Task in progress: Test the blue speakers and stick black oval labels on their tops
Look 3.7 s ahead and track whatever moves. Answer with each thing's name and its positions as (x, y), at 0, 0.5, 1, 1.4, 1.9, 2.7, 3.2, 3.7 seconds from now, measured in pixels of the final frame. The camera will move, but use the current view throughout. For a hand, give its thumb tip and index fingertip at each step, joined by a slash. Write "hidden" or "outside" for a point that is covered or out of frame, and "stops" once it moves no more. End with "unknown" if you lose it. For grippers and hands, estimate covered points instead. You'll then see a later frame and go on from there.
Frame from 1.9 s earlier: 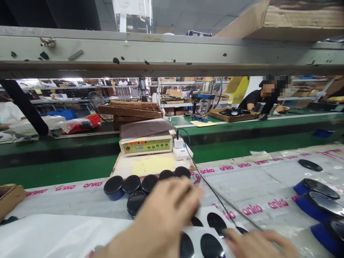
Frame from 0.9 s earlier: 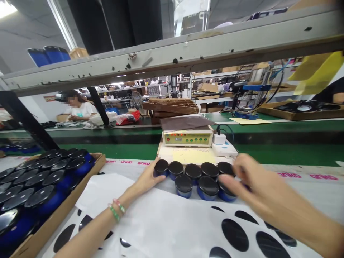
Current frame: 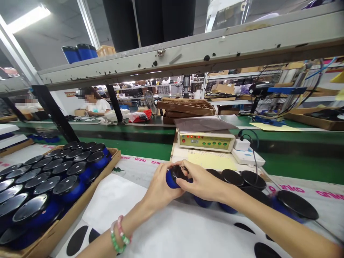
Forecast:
blue speaker with black top: (174, 176) (167, 181) (151, 163) stops
blue speaker with black top: (190, 175) (190, 175) (190, 176) (174, 175) (181, 178) (180, 175) stops
blue speaker with black top: (205, 177) (205, 177) (205, 177) (205, 177) (205, 177) (212, 180) (215, 171) (213, 176)
left hand: (180, 188)/(177, 166) (174, 192)/(172, 173) (156, 167)/(151, 156) (184, 188)/(179, 162) (191, 190)/(188, 167) (210, 187)/(213, 171) (225, 183)/(218, 150) (216, 187)/(215, 152)
right hand: (180, 179)/(179, 172) (169, 183)/(176, 179) (181, 173)/(186, 169) (171, 172)/(178, 172) (202, 198)/(197, 180) (219, 182)/(210, 166) (225, 175)/(222, 158) (212, 170)/(226, 173)

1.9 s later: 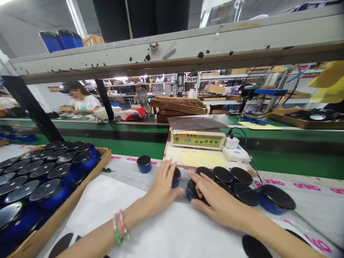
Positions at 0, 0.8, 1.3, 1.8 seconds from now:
blue speaker with black top: (205, 174) (207, 177) (212, 168) (210, 174)
left hand: (184, 189)/(182, 166) (203, 185)/(205, 169) (217, 181)/(210, 148) (209, 185)/(207, 151)
right hand: (195, 196)/(190, 179) (212, 180)/(202, 164) (217, 173)/(214, 156) (205, 168)/(218, 171)

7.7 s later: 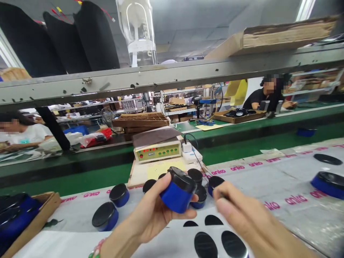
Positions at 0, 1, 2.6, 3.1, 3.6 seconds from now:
blue speaker with black top: (178, 191) (192, 214) (146, 221) (149, 213) hidden
blue speaker with black top: (329, 184) (329, 184) (329, 184) (258, 152) (164, 195)
black test cable: (203, 167) (204, 171) (254, 163) (246, 180) (204, 168)
left hand: (172, 173)/(188, 180) (213, 247)/(193, 184) (146, 221)/(154, 200) (171, 197)/(176, 184) (160, 171)/(173, 169)
right hand: (224, 194)/(210, 200) (209, 208)/(197, 205) (308, 167)/(310, 159) (261, 154)/(266, 153) (207, 206)/(198, 211)

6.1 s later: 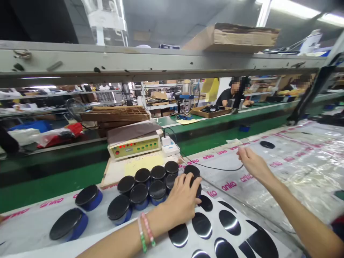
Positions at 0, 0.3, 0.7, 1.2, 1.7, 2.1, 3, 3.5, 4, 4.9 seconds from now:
blue speaker with black top: (119, 209) (119, 209) (119, 209) (122, 206) (124, 210) (127, 210) (133, 208) (136, 205) stops
blue speaker with black top: (139, 196) (139, 196) (139, 196) (142, 198) (136, 184) (93, 195) (91, 200) stops
blue speaker with black top: (142, 177) (142, 177) (142, 177) (142, 177) hidden hidden (141, 178) (111, 182) (97, 199) (74, 228)
black test cable: (215, 168) (201, 167) stops
left hand: (200, 204)/(206, 180) (137, 194)/(138, 176) (94, 200)/(90, 183) (122, 222)/(121, 192) (122, 225)/(122, 193) (123, 226)/(123, 193) (121, 234)/(121, 210) (122, 236)/(128, 203) outside/(7, 235) (108, 215)/(115, 196)
right hand: (239, 147)/(238, 158) (210, 151)/(212, 141) (131, 207)/(125, 188) (139, 209)/(129, 194) (131, 191)/(126, 182) (80, 200)/(75, 198) (135, 190)/(125, 175) (108, 179)/(104, 177) unknown

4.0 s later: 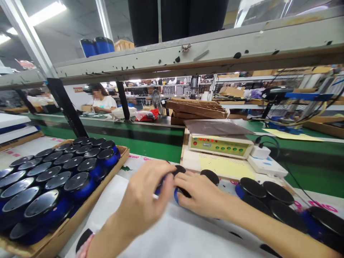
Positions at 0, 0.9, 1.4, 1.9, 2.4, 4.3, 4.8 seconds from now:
blue speaker with black top: (325, 224) (325, 224) (325, 224) (317, 214) (331, 224) (303, 202) (303, 202)
blue speaker with black top: (210, 178) (210, 178) (216, 179) (227, 182) stops
blue speaker with black top: (213, 205) (210, 203) (210, 203) (221, 206) hidden (230, 202) (230, 202)
blue speaker with black top: outside outside outside (343, 257) outside (341, 238) (341, 238)
blue speaker with black top: (196, 181) (170, 190) (170, 190) (170, 190) (170, 190) (176, 192) (187, 203)
left hand: (167, 186)/(177, 179) (209, 203)/(209, 187) (225, 187)/(215, 174) (256, 200)/(231, 174) (335, 239)/outside (185, 200)/(180, 183) (194, 215)/(188, 190)

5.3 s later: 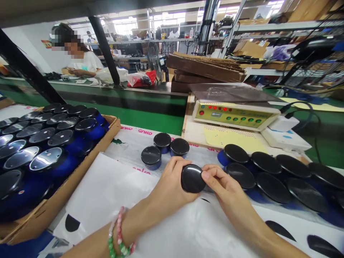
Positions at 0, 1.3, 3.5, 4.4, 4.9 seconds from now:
blue speaker with black top: (235, 156) (235, 156) (256, 160) (242, 154) (240, 155)
blue speaker with black top: (192, 179) (193, 180) (187, 173) stops
blue speaker with black top: (264, 164) (264, 164) (279, 147) (200, 151) (200, 151)
black oval label: (193, 178) (191, 176) hidden (185, 167) (185, 167)
left hand: (198, 192)/(192, 165) (193, 168)/(195, 164) (262, 166)/(254, 130) unknown
right hand: (204, 172)/(206, 182) (200, 173)/(215, 189) (306, 143)/(283, 134) (239, 159)/(231, 154) (239, 156)/(230, 158)

